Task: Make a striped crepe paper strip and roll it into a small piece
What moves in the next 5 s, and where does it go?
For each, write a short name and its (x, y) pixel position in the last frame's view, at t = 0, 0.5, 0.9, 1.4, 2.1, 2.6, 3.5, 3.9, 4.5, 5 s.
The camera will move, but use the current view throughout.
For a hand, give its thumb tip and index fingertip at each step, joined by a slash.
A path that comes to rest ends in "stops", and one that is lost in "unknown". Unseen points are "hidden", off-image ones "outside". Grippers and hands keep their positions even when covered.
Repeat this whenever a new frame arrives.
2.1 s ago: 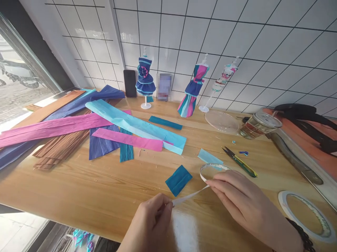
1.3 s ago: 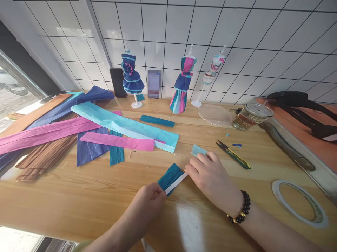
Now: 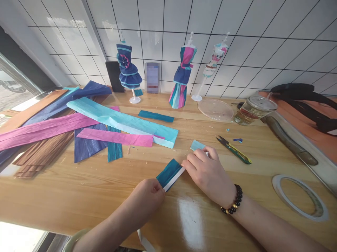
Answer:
left hand: (161, 193)/(160, 198) (161, 195)/(160, 200) (160, 196)/(159, 200) (160, 196)/(157, 199) (155, 202)/(146, 220) (175, 203)/(173, 187) (185, 200)/(181, 188) (168, 214)/(167, 207) (157, 195)/(152, 188) (153, 196)/(155, 202)
right hand: (192, 160)/(190, 169) (191, 161)/(189, 168) (192, 162)/(189, 169) (190, 164)/(189, 171) (190, 165)/(190, 173) (191, 165)/(189, 172) (188, 166)/(187, 170) (188, 166)/(187, 170) (192, 167)/(186, 163) (199, 168)/(185, 163)

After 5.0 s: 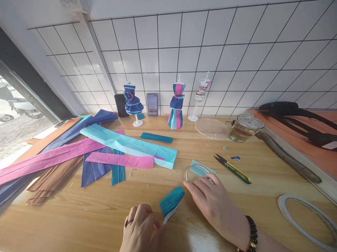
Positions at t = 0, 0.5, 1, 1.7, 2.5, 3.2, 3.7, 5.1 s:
small dark teal crepe paper rectangle: (172, 201) (170, 184) (168, 178) (161, 176) (161, 176) (161, 175) (164, 175) (165, 177)
left hand: (155, 223)/(157, 229) (149, 192)/(148, 200) (149, 182)/(150, 185) (147, 187)/(151, 182) (150, 228)/(152, 231) (152, 188)/(154, 198) (152, 185)/(151, 195) (150, 186)/(151, 189)
right hand: (197, 189)/(184, 184) (199, 184)/(189, 178) (190, 188)/(188, 193) (166, 204)/(156, 197) (161, 199)/(155, 191) (160, 195)/(153, 193) (163, 194)/(155, 192) (162, 193)/(154, 192)

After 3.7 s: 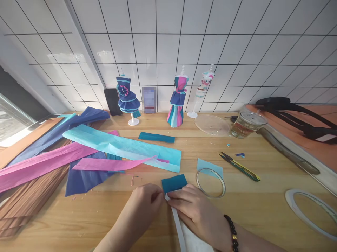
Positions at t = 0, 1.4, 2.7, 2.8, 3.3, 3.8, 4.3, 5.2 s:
small light blue crepe paper rectangle: (210, 169) (210, 169) (210, 169) (210, 169) (210, 169) (209, 167) (223, 165) (188, 218)
left hand: (159, 194)/(160, 206) (157, 195)/(159, 199) (155, 195)/(158, 199) (155, 195)/(158, 199) (155, 193)/(158, 199) (157, 192)/(158, 199) (159, 192)/(158, 198) (179, 212)/(180, 223)
right hand: (175, 205)/(165, 204) (175, 204)/(164, 203) (223, 188)/(222, 196) (226, 189)/(223, 195) (251, 186)/(249, 195) (219, 168)/(217, 171) (230, 172)/(227, 174) (207, 198)/(206, 201)

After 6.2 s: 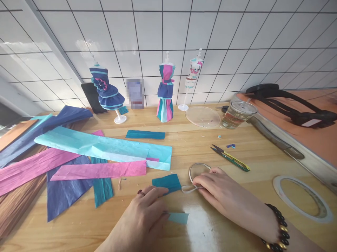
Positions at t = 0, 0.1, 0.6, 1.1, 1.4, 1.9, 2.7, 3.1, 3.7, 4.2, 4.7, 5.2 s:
small light blue crepe paper rectangle: (176, 218) (177, 218) (177, 222) (176, 221) (176, 221) (164, 208) (151, 187) (159, 195) (168, 203) (170, 205) stops
left hand: (162, 211)/(166, 218) (162, 211)/(165, 218) (163, 213)/(164, 219) (163, 211)/(164, 221) (162, 210)/(163, 220) (157, 206)/(158, 211) (150, 189)/(149, 197) (155, 195)/(156, 206) (160, 206)/(160, 194) (156, 209)/(157, 184) (156, 209)/(156, 181) (156, 208)/(157, 181)
right hand: (202, 187)/(197, 193) (204, 185)/(197, 192) (192, 186)/(190, 187) (189, 183)/(196, 192) (188, 183)/(194, 189) (189, 178)/(191, 183) (200, 184)/(205, 193) (202, 175)/(197, 171) (188, 201)/(190, 210) (188, 193)/(184, 192) (198, 179)/(203, 185) (194, 183)/(200, 193)

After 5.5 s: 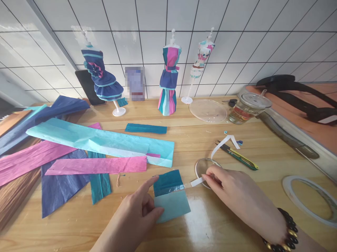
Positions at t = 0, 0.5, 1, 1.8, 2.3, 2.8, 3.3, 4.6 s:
small light blue crepe paper rectangle: (172, 206) (170, 207) (170, 205) (170, 202) (173, 203) (172, 198) stops
left hand: (158, 208)/(158, 178) (161, 200)/(151, 172) (159, 199)/(148, 173) (156, 197)/(152, 175) (152, 204)/(162, 208) (148, 202)/(158, 201) (151, 207)/(156, 205) (151, 205)/(156, 205)
right hand: (207, 176)/(212, 183) (186, 224)/(188, 213) (194, 207)/(184, 208) (192, 203)/(183, 204) (195, 204)/(186, 207) (191, 200)/(188, 203) (193, 199)/(183, 200) (191, 199)/(183, 199)

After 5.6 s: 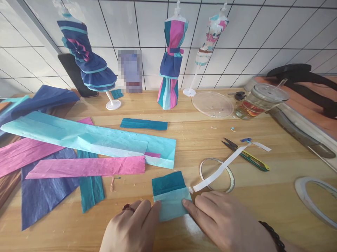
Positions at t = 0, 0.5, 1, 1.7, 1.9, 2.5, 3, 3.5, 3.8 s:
left hand: (150, 216)/(156, 211) (150, 216)/(156, 213) (149, 217)/(155, 219) (146, 215)/(159, 210) (157, 221)/(170, 200) (166, 219)/(162, 198) (156, 214)/(158, 199) (141, 193)/(145, 199) (145, 193)/(149, 200)
right hand: (196, 208)/(186, 205) (195, 210)/(185, 207) (200, 215)/(181, 201) (201, 211)/(179, 193) (201, 213)/(175, 195) (201, 211)/(180, 193) (204, 210)/(185, 193) (213, 206)/(195, 200) (193, 218)/(190, 223)

